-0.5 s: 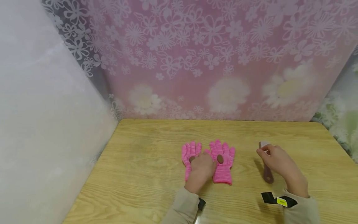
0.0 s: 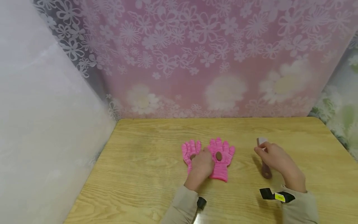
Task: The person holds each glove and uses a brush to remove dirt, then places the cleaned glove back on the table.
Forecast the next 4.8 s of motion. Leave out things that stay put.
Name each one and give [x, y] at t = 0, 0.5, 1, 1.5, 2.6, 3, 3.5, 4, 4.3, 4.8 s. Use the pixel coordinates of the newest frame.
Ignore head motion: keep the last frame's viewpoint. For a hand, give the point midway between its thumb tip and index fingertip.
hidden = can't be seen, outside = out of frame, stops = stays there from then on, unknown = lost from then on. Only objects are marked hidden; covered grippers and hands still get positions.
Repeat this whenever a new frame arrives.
pink knit glove: [220, 159] [221, 159] [221, 158] [225, 157] [211, 140] [211, 141] [210, 141] [212, 142] stops
mauve cleaning brush: [265, 157] [265, 156] [266, 156] [267, 156] [258, 152] [256, 148] [248, 134] [217, 144] [225, 139] [232, 137]
brown dirt lump: [219, 156] [219, 155] [220, 155] [225, 152] [210, 134] [210, 134] [209, 133] [212, 135] [213, 136] [215, 136]
left hand: [212, 157] [213, 155] [215, 158] [225, 151] [215, 137] [215, 136] [217, 137] [218, 138] stops
right hand: [260, 147] [264, 147] [268, 153] [269, 157] [262, 157] [262, 145] [247, 130] [221, 141] [229, 137] [235, 135]

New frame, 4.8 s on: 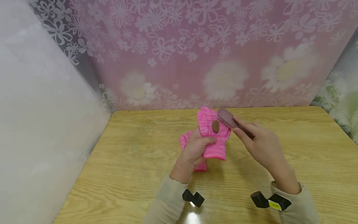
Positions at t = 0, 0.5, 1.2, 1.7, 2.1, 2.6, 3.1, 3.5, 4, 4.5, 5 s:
pink knit glove: [214, 133] [213, 134] [215, 127] [214, 130] [220, 133] [223, 135] [208, 131] [209, 132] [211, 134] [213, 134] [214, 134]
mauve cleaning brush: [236, 124] [253, 122] [215, 130] [226, 123] [234, 122] [245, 118] [249, 119] [220, 134] [223, 131] [228, 126] [232, 124]
brown dirt lump: [215, 126] [213, 127] [214, 126] [215, 125] [221, 126] [224, 129] [208, 125] [210, 126] [212, 128] [215, 129] [215, 128]
left hand: [221, 131] [219, 131] [222, 124] [220, 125] [227, 129] [228, 131] [212, 128] [214, 128] [216, 128] [219, 129] [219, 130]
right hand: [237, 125] [254, 122] [217, 129] [227, 124] [237, 122] [247, 118] [252, 119] [224, 135] [226, 133] [232, 129] [236, 125]

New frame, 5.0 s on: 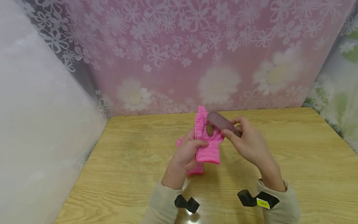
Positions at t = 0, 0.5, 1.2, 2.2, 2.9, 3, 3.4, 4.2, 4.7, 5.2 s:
pink knit glove: [209, 136] [208, 137] [204, 137] [211, 139] [198, 135] [197, 137] [201, 139] [207, 140] stops
mauve cleaning brush: [225, 126] [246, 118] [213, 133] [238, 125] [211, 133] [208, 135] [210, 135] [221, 127] [224, 127] [234, 126]
left hand: [213, 132] [211, 133] [208, 130] [214, 135] [203, 127] [203, 129] [208, 132] stops
right hand: [230, 127] [248, 118] [215, 133] [242, 124] [211, 130] [208, 133] [210, 133] [222, 126] [224, 126] [233, 125]

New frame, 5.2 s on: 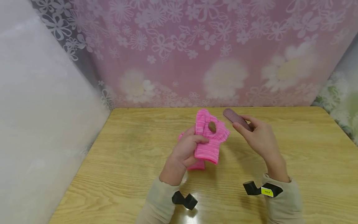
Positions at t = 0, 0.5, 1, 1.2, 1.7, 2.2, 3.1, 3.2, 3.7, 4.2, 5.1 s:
pink knit glove: [210, 135] [208, 134] [205, 134] [205, 135] [207, 136] [209, 135] [210, 137] [209, 137] [211, 138] [209, 129] [216, 131]
mauve cleaning brush: [239, 122] [242, 119] [227, 126] [221, 129] [221, 126] [226, 123] [230, 124] [230, 124] [236, 124] [222, 130] [241, 121]
brown dirt lump: [212, 127] [209, 126] [208, 126] [209, 126] [212, 126] [214, 126] [217, 126] [217, 126] [218, 128] [214, 116] [226, 117]
left hand: [214, 130] [210, 128] [210, 128] [211, 129] [213, 130] [215, 130] [214, 132] [213, 132] [214, 133] [212, 121] [219, 127]
right hand: [239, 121] [242, 118] [228, 125] [221, 129] [222, 126] [227, 122] [231, 124] [231, 124] [236, 123] [225, 130] [242, 120]

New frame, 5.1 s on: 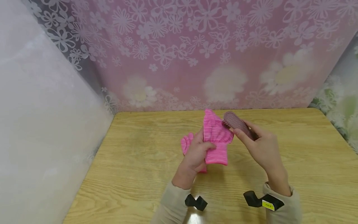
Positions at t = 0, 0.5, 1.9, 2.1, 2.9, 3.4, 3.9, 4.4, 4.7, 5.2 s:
pink knit glove: [216, 137] [226, 140] [208, 132] [209, 131] [214, 137] [210, 139] [210, 139] [208, 139] [212, 142] [221, 130]
mauve cleaning brush: [241, 128] [250, 128] [260, 139] [251, 130] [257, 127] [241, 126] [241, 135] [238, 138] [236, 137] [247, 136]
brown dirt lump: [226, 124] [236, 127] [263, 131] stops
left hand: [220, 133] [228, 135] [210, 127] [212, 126] [215, 132] [214, 130] [214, 129] [212, 132] [216, 133] [229, 137]
right hand: [241, 126] [251, 127] [262, 137] [253, 129] [264, 123] [241, 126] [234, 128] [225, 130] [226, 132] [237, 127]

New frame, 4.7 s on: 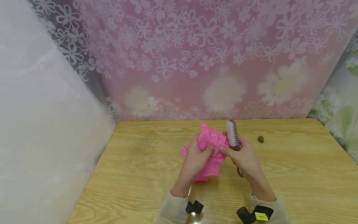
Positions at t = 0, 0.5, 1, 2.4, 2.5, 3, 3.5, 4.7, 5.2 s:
pink knit glove: [212, 149] [220, 138] [222, 136] [219, 148] [218, 147] [215, 147] [216, 145] [218, 147] [209, 150]
mauve cleaning brush: [235, 145] [246, 144] [245, 147] [249, 141] [248, 139] [222, 144] [235, 137] [239, 138] [226, 146]
left hand: [215, 140] [228, 144] [224, 139] [215, 142] [215, 140] [213, 138] [213, 137] [223, 145] [221, 148]
right hand: [225, 139] [236, 135] [236, 131] [243, 128] [245, 127] [222, 141] [237, 134] [239, 134] [225, 141]

